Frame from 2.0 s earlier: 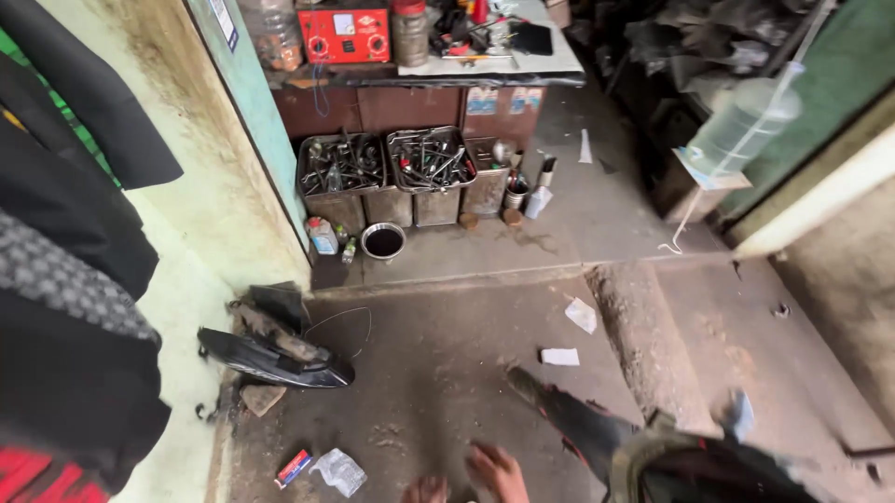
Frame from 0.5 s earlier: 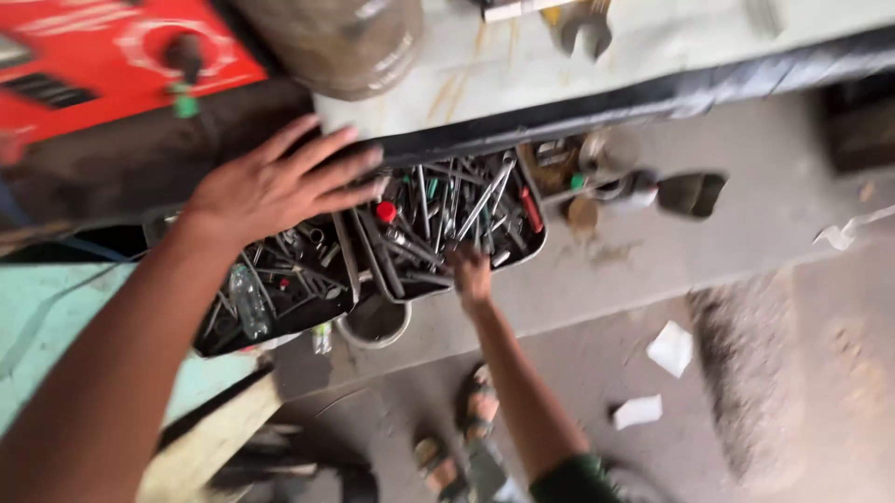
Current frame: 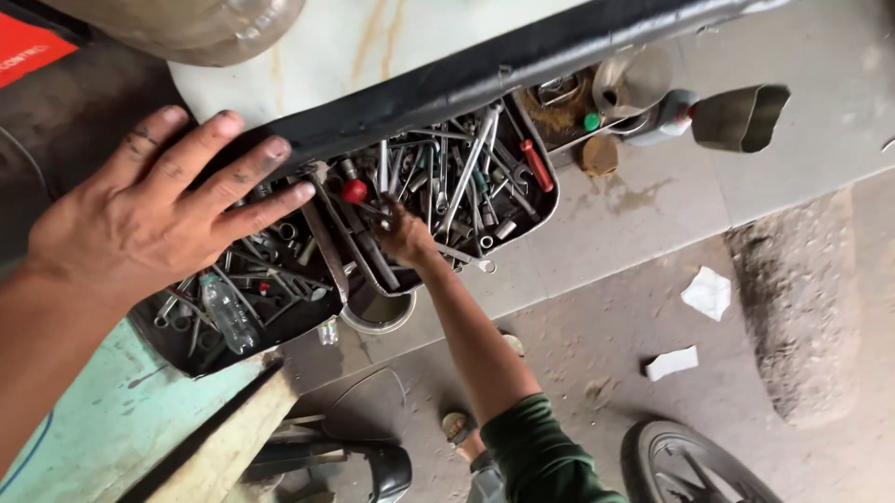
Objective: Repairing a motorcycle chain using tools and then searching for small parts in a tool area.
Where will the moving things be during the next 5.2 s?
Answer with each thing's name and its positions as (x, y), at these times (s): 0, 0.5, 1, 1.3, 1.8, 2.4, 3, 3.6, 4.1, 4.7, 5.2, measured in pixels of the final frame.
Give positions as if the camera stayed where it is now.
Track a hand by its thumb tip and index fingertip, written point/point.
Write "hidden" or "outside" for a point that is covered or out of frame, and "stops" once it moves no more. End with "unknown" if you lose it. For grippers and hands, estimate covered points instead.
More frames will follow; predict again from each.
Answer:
dark steel socket: hidden hidden hidden hidden hidden (445, 199) (408, 258) (347, 396) outside outside (237, 497)
small clear plastic bottle: (228, 313) (228, 313) (228, 313) (228, 313) (228, 313) (228, 313) (228, 313) (228, 313) (228, 313) (264, 305) (272, 297)
left hand: (230, 199)/(299, 187) (240, 201)/(300, 182) (226, 198)/(302, 188) (241, 207)/(307, 186) (251, 214)/(309, 185) (253, 212)/(309, 181) (244, 194)/(302, 152) (348, 414)/(356, 396) outside outside outside/(235, 502)
right hand: (381, 222)/(390, 195) (414, 216)/(435, 192) (421, 232)/(421, 216) (442, 192)/(436, 181) (439, 172)/(444, 165) (445, 209)/(446, 187) (407, 267)/(412, 253) (353, 407)/(348, 392) (219, 419)/(223, 405) (234, 301)/(242, 280) (245, 314)/(237, 288)

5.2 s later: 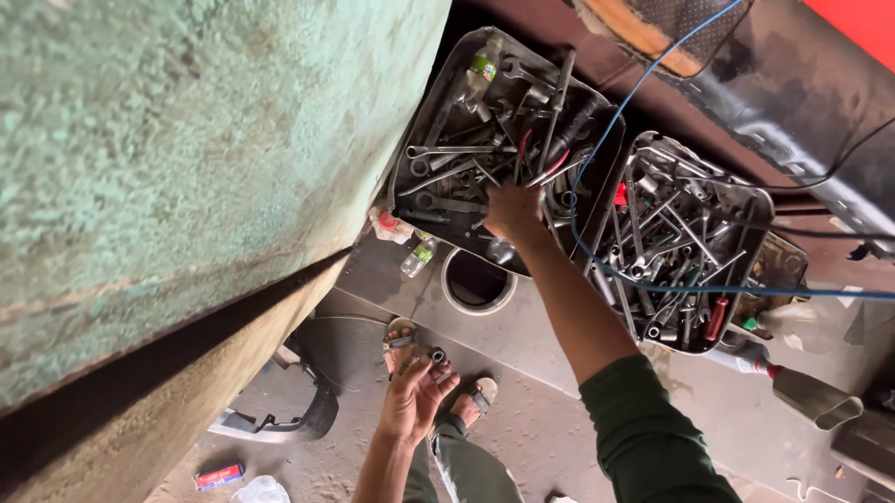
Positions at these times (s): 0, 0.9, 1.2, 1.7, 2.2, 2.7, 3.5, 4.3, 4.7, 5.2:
dark steel socket: (438, 356) (453, 334) (514, 350) (654, 391) outside outside outside outside outside outside
long ring spanner: (625, 307) (625, 307) (625, 307) (625, 307) (641, 290) (648, 288) (660, 285) (729, 319) (747, 314) (747, 314)
green-handled screwdriver: (687, 287) (687, 287) (687, 287) (687, 287) (687, 287) (687, 287) (687, 287) (687, 287) (687, 287) (667, 276)
left hand: (425, 360)/(426, 357) (457, 347)/(456, 320) (510, 355)/(514, 349) (664, 401)/(656, 389) outside outside outside outside outside outside
right hand: (496, 222)/(501, 199) (472, 257)/(476, 226) (529, 362)/(525, 340) (672, 407)/(658, 381) (660, 316)/(650, 317) (631, 263)/(633, 249) (656, 288)/(645, 274) (616, 265)/(634, 240) (602, 263)/(606, 260) (661, 286)/(655, 289)

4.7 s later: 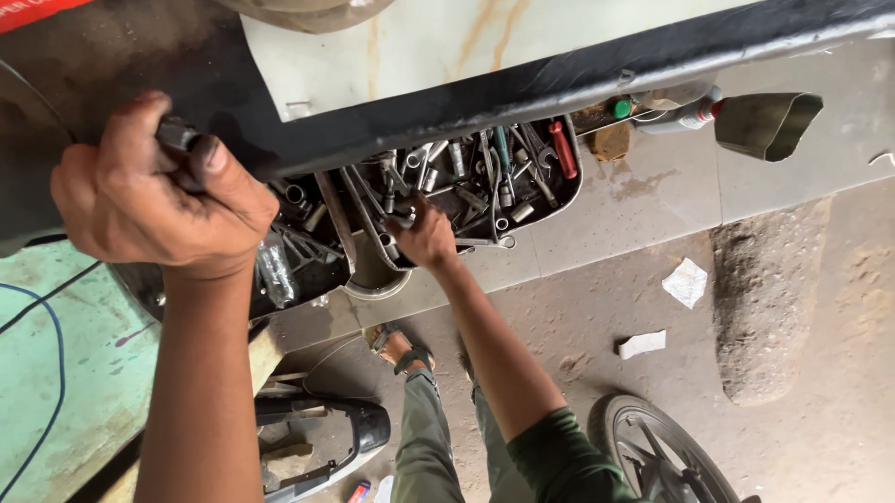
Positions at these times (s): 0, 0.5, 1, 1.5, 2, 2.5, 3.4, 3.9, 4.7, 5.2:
dark steel socket: (176, 136) (172, 133) (166, 137) (194, 135) (203, 135) (144, 153) outside outside outside outside
small silver socket: hidden hidden hidden hidden hidden (547, 244) outside outside outside outside
green-handled screwdriver: (502, 148) (478, 157) (437, 199) (449, 195) (449, 195) (449, 195) hidden hidden hidden hidden
left hand: (212, 145)/(156, 105) (210, 150)/(150, 103) (196, 154)/(148, 104) (230, 146)/(174, 102) (229, 142)/(171, 102) (174, 171)/(143, 138) outside outside outside outside
right hand: (384, 222)/(401, 203) (457, 191)/(465, 190) (452, 196)/(454, 186) (441, 114)/(433, 114) (439, 107)/(438, 105) (570, 261)/(553, 257) outside outside outside outside

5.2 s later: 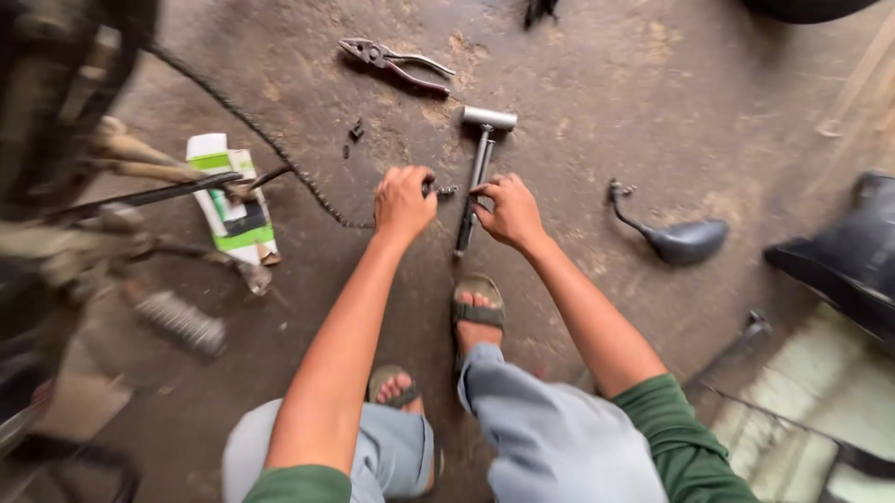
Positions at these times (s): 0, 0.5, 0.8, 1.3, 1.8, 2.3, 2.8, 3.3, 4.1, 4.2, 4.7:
dark steel socket: (427, 186) (453, 162) (452, 171) hidden hidden hidden hidden hidden hidden hidden hidden
small silver socket: (551, 397) (493, 239) (475, 190) stops
motorcycle drive chain: (296, 170) (296, 170) (311, 150) (319, 150) (325, 149) (318, 146) (318, 149) (319, 154) (336, 165) (318, 153) (339, 186)
steel hammer with black grip: (480, 161) (480, 161) (480, 161) (480, 161) (480, 161) (480, 161) (507, 154) (525, 154) (544, 186) stops
left hand: (433, 190)/(429, 175) (452, 172)/(452, 154) (453, 185)/(449, 161) (456, 179)/(454, 165) (461, 165)/(459, 155) (461, 165)/(456, 153) (460, 168)/(454, 162) (460, 168)/(454, 162) (447, 193)/(442, 179) (432, 222)/(428, 211) (211, 308)/(183, 293)
right hand: (476, 204)/(473, 189) (475, 175)/(470, 164) (483, 175)/(479, 155) (475, 185)/(476, 172) (471, 180)/(481, 172) (466, 181)/(482, 184) (485, 186)/(501, 177) (536, 197)/(547, 188) (464, 172)/(469, 158) (434, 157)/(436, 145) (184, 57)/(187, 50)

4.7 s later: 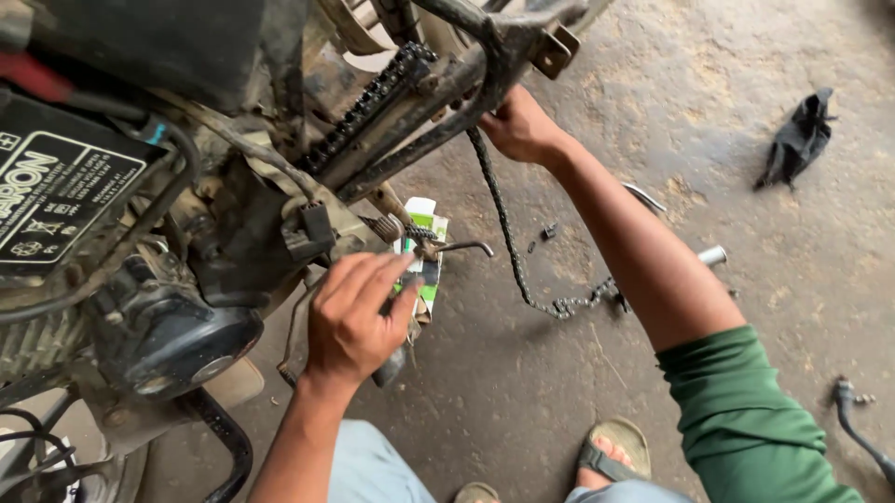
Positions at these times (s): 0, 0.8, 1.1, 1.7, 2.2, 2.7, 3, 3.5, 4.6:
dark steel socket: hidden hidden hidden hidden hidden hidden hidden (574, 325) (604, 320)
motorcycle drive chain: (509, 245) (613, 232) (620, 230) (623, 220) (631, 144) (591, 165) (591, 161) (572, 165) (580, 166)
left hand: (411, 275)/(405, 250) (414, 302)/(406, 268) (417, 314)/(409, 284) (419, 316)/(407, 285) (417, 321)/(408, 291) (571, 377)/(561, 355) (576, 341)/(563, 317) (587, 329)/(583, 324) (612, 321)/(611, 304)
right hand: (462, 110)/(461, 108) (560, 84)/(549, 72) (594, 73)/(588, 61) (601, 95)/(601, 86) (643, 171)/(648, 156) (614, 296)/(643, 313) (612, 307)/(619, 313) (598, 329)/(609, 338) (633, 340)/(643, 347)

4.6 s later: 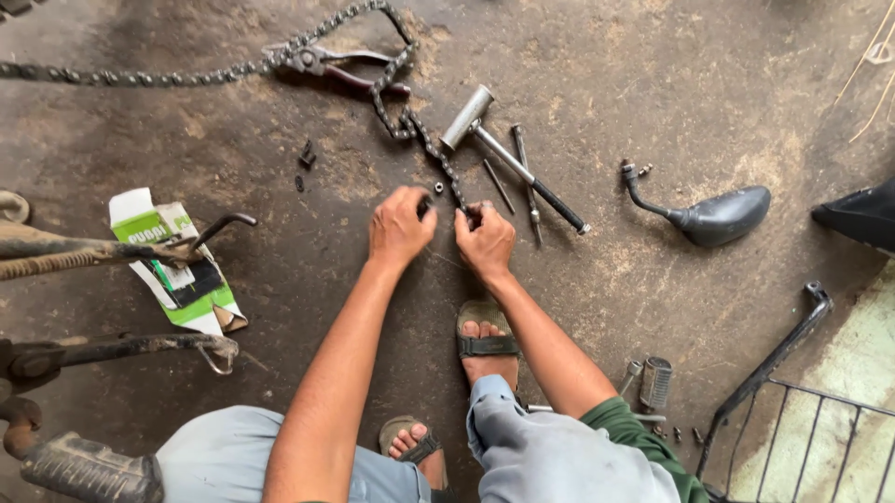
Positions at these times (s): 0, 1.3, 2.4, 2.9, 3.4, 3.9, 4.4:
dark steel socket: (424, 207) (439, 212) (442, 212) (453, 216) (450, 214) (450, 214) hidden
motorcycle drive chain: (310, 36) (318, 53) (312, 50) (304, 49) stops
thin metal punch: (498, 186) (498, 186) (494, 183) (508, 187) (478, 187) (473, 187) (463, 186)
left hand: (431, 204)/(422, 187) (453, 208)/(442, 197) (463, 207)/(443, 203) (469, 210)/(451, 207) (463, 210)/(454, 201) (462, 208)/(452, 200) (446, 191)/(452, 170)
right hand: (459, 211)/(471, 211) (469, 209)/(481, 202) (500, 206)/(515, 208) (488, 195)/(487, 193) (470, 195)/(471, 186) stops

